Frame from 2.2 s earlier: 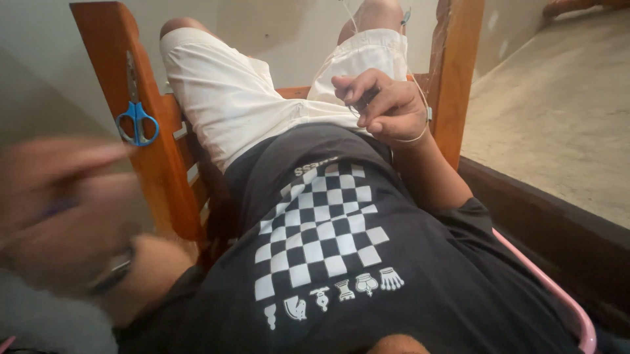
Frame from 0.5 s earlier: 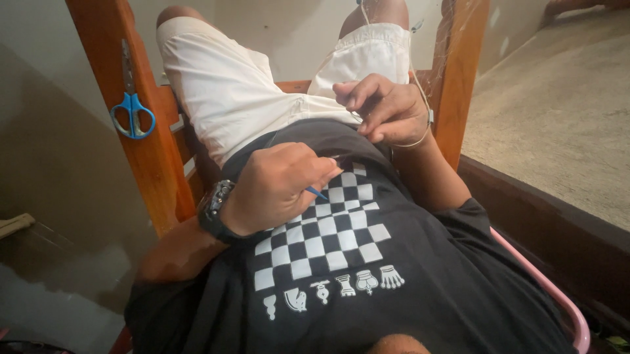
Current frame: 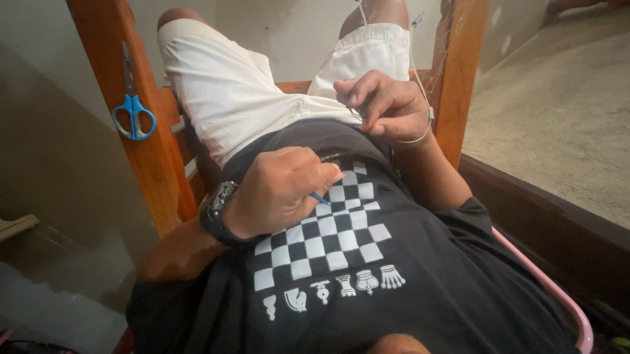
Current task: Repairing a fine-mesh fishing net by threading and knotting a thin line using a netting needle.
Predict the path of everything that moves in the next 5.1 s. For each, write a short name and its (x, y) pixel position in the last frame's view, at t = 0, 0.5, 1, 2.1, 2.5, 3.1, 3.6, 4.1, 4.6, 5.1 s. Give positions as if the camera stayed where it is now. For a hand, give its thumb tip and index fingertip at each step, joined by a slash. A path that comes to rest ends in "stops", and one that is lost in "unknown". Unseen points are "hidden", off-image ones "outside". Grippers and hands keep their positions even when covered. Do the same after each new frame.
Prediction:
blue netting needle: (315, 196) (307, 185) (302, 178) (304, 181) (320, 118) (289, 109) (294, 131) (309, 139) (468, 330) hidden
fine-mesh fishing net with weighted line: (357, 115) (360, 116) (362, 117) (361, 117) (361, 118) (355, 118) (392, 123) (394, 123) (423, 121) (419, 67)
left hand: (338, 176)/(335, 179) (336, 166)/(335, 164) (330, 159)/(329, 153) (325, 166)/(326, 165) (344, 125)/(342, 119) (307, 99)/(318, 103) (279, 105)/(305, 118) (324, 136)/(337, 136) (427, 349)/(436, 336) (341, 218)/(328, 229)
right hand: (372, 131)/(364, 128) (389, 139)/(369, 123) (393, 140)/(371, 123) (397, 135)/(365, 118) (400, 93)/(383, 84) (419, 98)/(383, 87) (470, 102)/(393, 99) (479, 103)/(398, 99) (500, 105)/(425, 93) (488, 45)/(426, 34)

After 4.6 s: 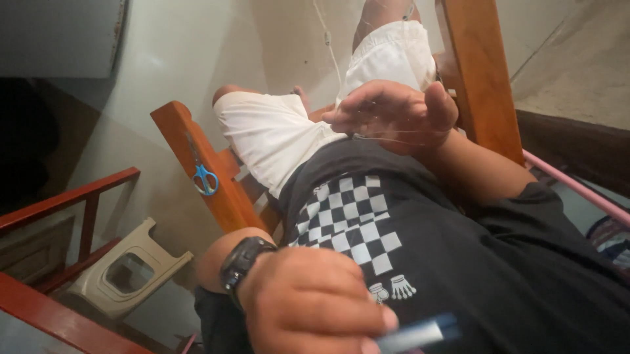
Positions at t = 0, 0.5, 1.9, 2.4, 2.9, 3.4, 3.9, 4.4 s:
blue-handled scissors: (200, 167) (200, 167) (195, 166) (326, 39) (356, 15) (355, 13) (355, 21) (201, 157)
fine-mesh fishing net with weighted line: (358, 132) (361, 77) (387, 0) (386, 8) (392, 6) (391, 10) (391, 11) (386, 34)
left hand: (357, 352)/(370, 341) (311, 234)/(308, 245) (199, 181)/(196, 169) (310, 66)/(310, 38) (332, 41)/(340, 16) (332, 39)/(338, 15) (328, 51)/(337, 40) (209, 167)/(197, 160)
right hand: (439, 89)/(349, 107) (430, 26)/(348, 50) outside outside outside outside outside outside

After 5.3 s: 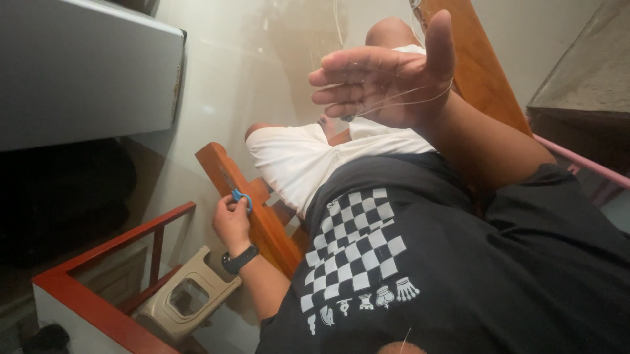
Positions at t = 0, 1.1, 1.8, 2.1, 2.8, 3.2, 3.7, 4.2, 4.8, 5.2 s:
fine-mesh fishing net with weighted line: (356, 114) (351, 128) (339, 148) (324, 145) (300, 171) (308, 161) (311, 165) (307, 165) (311, 159) (311, 159)
left hand: (242, 199)/(233, 197) (239, 184)/(227, 185) (289, 123)/(311, 118) (273, 136)/(284, 133) (256, 168)/(271, 170) (247, 178)/(255, 174) (247, 178)/(254, 171) (246, 175)/(254, 169) (250, 167)/(257, 159) (249, 166)/(255, 158)
right hand: (447, 19)/(327, 68) (439, 24)/(320, 86) (373, 84)/(303, 114) (369, 95)/(338, 110) (313, 99)/(280, 121) (357, 127)/(345, 128) (368, 136)/(355, 136) (361, 140)/(345, 139) (362, 137)/(345, 131) (365, 138)/(346, 134)

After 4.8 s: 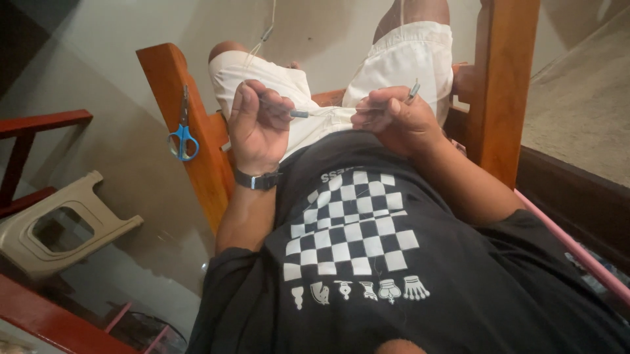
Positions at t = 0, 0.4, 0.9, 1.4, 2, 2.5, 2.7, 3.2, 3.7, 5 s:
fine-mesh fishing net with weighted line: (327, 113) (329, 113) (328, 111) (347, 109) (336, 133) (322, 151) (321, 149) (325, 147) (332, 132) (388, 128)
left hand: (244, 96)/(259, 89) (246, 95)/(260, 87) (250, 88)/(262, 82) (315, 92)/(366, 79) (248, 153)/(257, 158) (243, 149)/(249, 155) (245, 147)/(249, 153) (252, 129)/(261, 97) (305, 135)/(311, 120) (348, 207)/(335, 170)
right hand: (390, 106)/(376, 93) (394, 109)/(377, 97) (392, 112)/(374, 102) (359, 122)/(340, 105) (398, 100)/(388, 86) (396, 138)/(385, 126) (395, 134)/(382, 122) (388, 120)/(373, 113) (371, 106)/(345, 93) (416, 81)/(396, 66)

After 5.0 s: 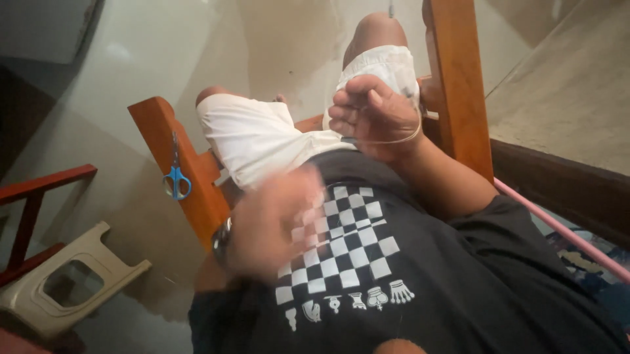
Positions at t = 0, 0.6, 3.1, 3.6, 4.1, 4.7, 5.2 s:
blue netting needle: hidden (208, 141) (209, 148) (317, 112) (316, 110) (308, 139) (324, 120)
fine-mesh fishing net with weighted line: (354, 141) (356, 115) (345, 77) (349, 95) (347, 102) (369, 93) (391, 115)
left hand: (323, 216)/(305, 184) (208, 135)/(192, 135) (224, 115)/(230, 100) (326, 113)/(337, 97) (337, 110)/(337, 109) (328, 130)/(330, 127) (355, 126)/(355, 128)
right hand: (371, 96)/(350, 86) (376, 70)/(364, 73) (353, 94)/(352, 72) (356, 113)/(347, 80) (359, 111)/(348, 77) (394, 69)/(382, 62) (424, 95)/(410, 86)

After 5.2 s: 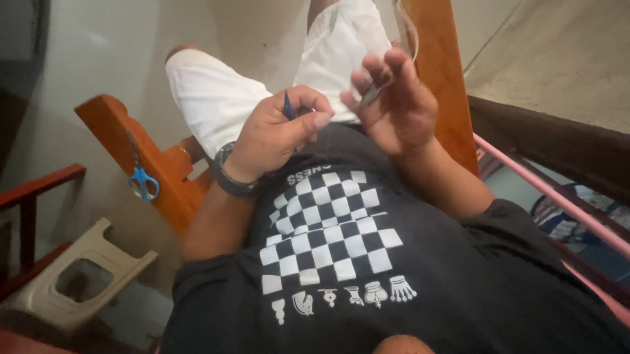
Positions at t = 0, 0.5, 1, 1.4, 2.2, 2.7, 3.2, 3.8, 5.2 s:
blue netting needle: (289, 111) (244, 145) (211, 158) (211, 143) (226, 160) (293, 173) (294, 157) (309, 166) (313, 170)
fine-mesh fishing net with weighted line: (369, 96) (335, 109) (302, 127) (302, 135) (298, 117) (298, 111) (296, 110) (307, 109) (295, 110)
left hand: (326, 115)/(327, 117) (273, 144)/(278, 139) (242, 152)/(245, 148) (243, 138)/(245, 132) (255, 122)/(255, 116) (283, 121)/(283, 111) (271, 106)/(276, 99) (293, 116)/(296, 108) (292, 121)/(297, 122)
right hand: (406, 69)/(388, 60) (374, 86)/(356, 71) (362, 83)/(346, 85) (356, 89)/(318, 91) (335, 114)/(326, 109) (327, 115)/(320, 116) (325, 118)/(318, 119) (326, 115)/(320, 114) (320, 115)/(308, 110)

